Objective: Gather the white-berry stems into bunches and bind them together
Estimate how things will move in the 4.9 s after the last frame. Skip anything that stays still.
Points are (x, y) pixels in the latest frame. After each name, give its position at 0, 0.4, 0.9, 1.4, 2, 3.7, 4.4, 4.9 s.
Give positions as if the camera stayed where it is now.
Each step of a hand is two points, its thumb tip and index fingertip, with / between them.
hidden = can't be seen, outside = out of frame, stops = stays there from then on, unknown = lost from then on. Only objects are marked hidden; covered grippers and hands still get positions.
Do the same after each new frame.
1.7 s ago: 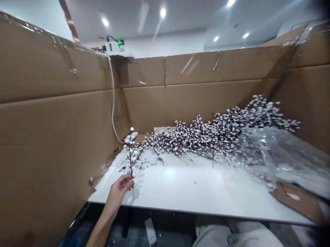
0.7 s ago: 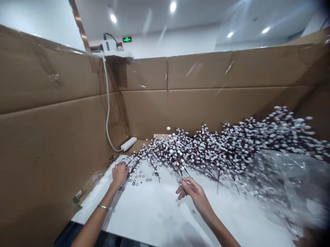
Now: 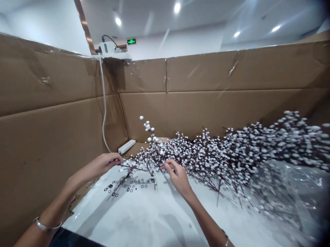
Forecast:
bunch of white-berry stems: (153, 139) (145, 146) (154, 146) (191, 123) (194, 119) (138, 148) (157, 142) (148, 146)
left hand: (119, 161)/(121, 163) (138, 146)/(139, 150) (145, 140)/(146, 136) (131, 171)/(130, 172) (127, 160)/(125, 162) unknown
right hand: (166, 164)/(164, 167) (158, 170)/(157, 174) (164, 169)/(162, 174) (190, 158)/(188, 159) (193, 159)/(190, 160) (143, 169)/(142, 173) (158, 165)/(158, 167) (157, 167)/(156, 171)

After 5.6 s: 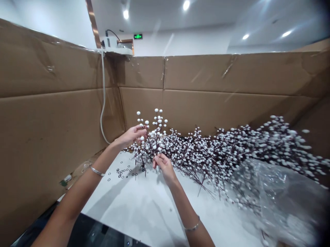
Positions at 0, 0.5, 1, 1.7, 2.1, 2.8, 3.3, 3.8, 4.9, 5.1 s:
bunch of white-berry stems: (158, 132) (183, 122) (188, 120) (186, 121) (188, 122) (174, 126) (176, 122) (167, 121) (202, 114) (203, 115)
left hand: (146, 129)/(148, 129) (125, 151)/(126, 150) (120, 141)/(121, 141) (125, 132)/(128, 132) (140, 126)/(139, 125) (162, 132)/(158, 134) (174, 145)/(176, 138) (176, 147)/(179, 152) (132, 153)/(132, 152) (126, 142)/(124, 140)
right hand: (155, 156)/(156, 159) (179, 148)/(179, 149) (183, 147)/(183, 148) (181, 148)/(181, 149) (181, 147)/(179, 149) (171, 148)/(169, 152) (175, 147)/(174, 151) (168, 151)/(168, 152) (191, 145)/(188, 150) (191, 145)/(189, 149)

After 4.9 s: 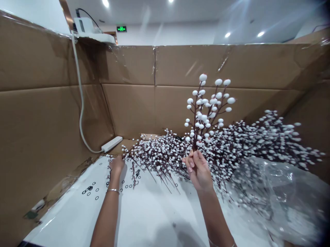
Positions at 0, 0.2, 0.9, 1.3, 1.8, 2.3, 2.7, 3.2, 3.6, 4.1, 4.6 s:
bunch of white-berry stems: (205, 113) (206, 114) (179, 123) (156, 134) (168, 130) (177, 124) (183, 120) (184, 120) (181, 122) (167, 120) (171, 119)
white-berry stem: hidden hidden hidden hidden (121, 163) (121, 163) (121, 159) (112, 137) (126, 140) (146, 145) (137, 143)
left hand: (124, 161)/(123, 159) (115, 149)/(113, 147) (139, 145)/(152, 146) (141, 145)/(150, 146) (162, 157)/(162, 158) (121, 147)/(120, 150) (123, 153)/(122, 156) (122, 140)/(121, 138) (139, 142)/(135, 143) (148, 148)/(146, 148) (142, 146)/(144, 144)
right hand: (195, 152)/(191, 156) (195, 151)/(192, 155) (179, 154)/(176, 159) (164, 160)/(162, 166) (169, 157)/(168, 162) (174, 157)/(171, 160) (178, 156)/(176, 160) (178, 156)/(176, 161) (175, 156)/(172, 160) (158, 147)/(155, 150) (157, 143)/(155, 145)

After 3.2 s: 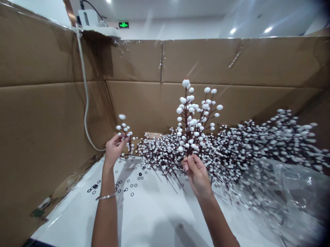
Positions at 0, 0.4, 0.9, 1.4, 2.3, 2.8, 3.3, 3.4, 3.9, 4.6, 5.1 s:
bunch of white-berry stems: (195, 119) (192, 121) (176, 118) (180, 118) (185, 108) (176, 109) (175, 110) (174, 110) (181, 110) (183, 108) (174, 106)
white-berry stem: (126, 136) (140, 139) (160, 145) (155, 144) (143, 147) (150, 146) (153, 149) (153, 149) (157, 149) (159, 152) (161, 156)
left hand: (128, 138)/(127, 136) (145, 141)/(141, 141) (155, 147)/(153, 147) (150, 146)/(151, 143) (151, 146)/(154, 142) (157, 146)/(157, 136) (159, 153)/(159, 144) (160, 153)/(160, 146) (163, 151)/(162, 145) (162, 149)/(165, 146) (166, 158)/(165, 152)
right hand: (189, 157)/(186, 161) (186, 156)/(181, 160) (166, 147)/(162, 149) (166, 142)/(163, 145) (174, 134)/(173, 137) (173, 137)/(170, 141) (176, 140)/(174, 144) (177, 141)/(175, 145) (181, 142)/(179, 145) (183, 145)/(181, 148) (183, 148)/(182, 154)

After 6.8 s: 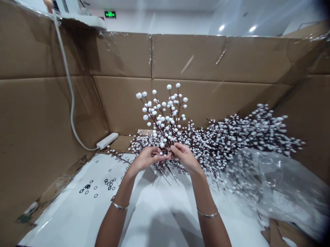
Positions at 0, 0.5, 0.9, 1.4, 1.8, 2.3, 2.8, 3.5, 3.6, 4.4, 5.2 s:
bunch of white-berry stems: (166, 117) (169, 117) (160, 119) (160, 120) (151, 122) (141, 120) (175, 108) (182, 106) (177, 110) (172, 112) (170, 112)
white-berry stem with a bare tip: hidden hidden hidden hidden hidden hidden (132, 160) (107, 134) (120, 130) (153, 114) (149, 116)
left hand: (166, 157)/(162, 158) (151, 140)/(149, 138) (151, 140)/(149, 139) (154, 142)/(151, 140) (156, 152)/(163, 155) (155, 152)/(157, 150) (135, 149)/(133, 151) (111, 135)/(110, 131) (123, 136)/(126, 129) (160, 142)/(162, 134) (159, 140)/(152, 138)
right hand: (171, 146)/(169, 151) (167, 143)/(163, 148) (161, 146)/(158, 151) (159, 147)/(157, 152) (156, 150)/(156, 157) (153, 153)/(150, 160) (169, 145)/(168, 151) (176, 141)/(174, 148) (173, 141)/(171, 148) (168, 143)/(164, 149) (165, 145)/(161, 150)

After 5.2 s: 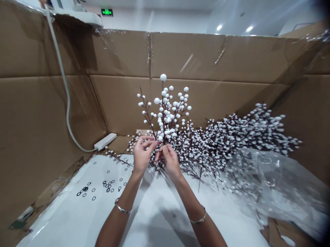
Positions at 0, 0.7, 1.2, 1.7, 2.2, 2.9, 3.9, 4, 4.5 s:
bunch of white-berry stems: (169, 113) (159, 115) (147, 119) (156, 116) (173, 115) (257, 97) (216, 94) (200, 100) (157, 118)
white-berry stem with a bare tip: (148, 117) (147, 116) (144, 115) (147, 118) (137, 119) (190, 119) hidden hidden hidden
white-berry stem: (118, 158) (118, 158) (118, 158) (118, 158) (118, 158) (118, 158) (112, 155) (102, 147) (134, 115)
left hand: (158, 141)/(152, 139) (160, 145)/(153, 142) (158, 152)/(160, 154) (158, 146)/(154, 146) (159, 143)/(155, 143) (205, 132)/(200, 137) (114, 149)/(110, 156) (112, 145)/(109, 151) (141, 130)/(138, 134)
right hand: (164, 146)/(160, 151) (161, 149)/(159, 154) (156, 154)/(153, 161) (159, 150)/(156, 156) (164, 148)/(158, 152) (224, 140)/(216, 143) (196, 142)/(189, 147) (188, 142)/(182, 148) (159, 148)/(156, 155)

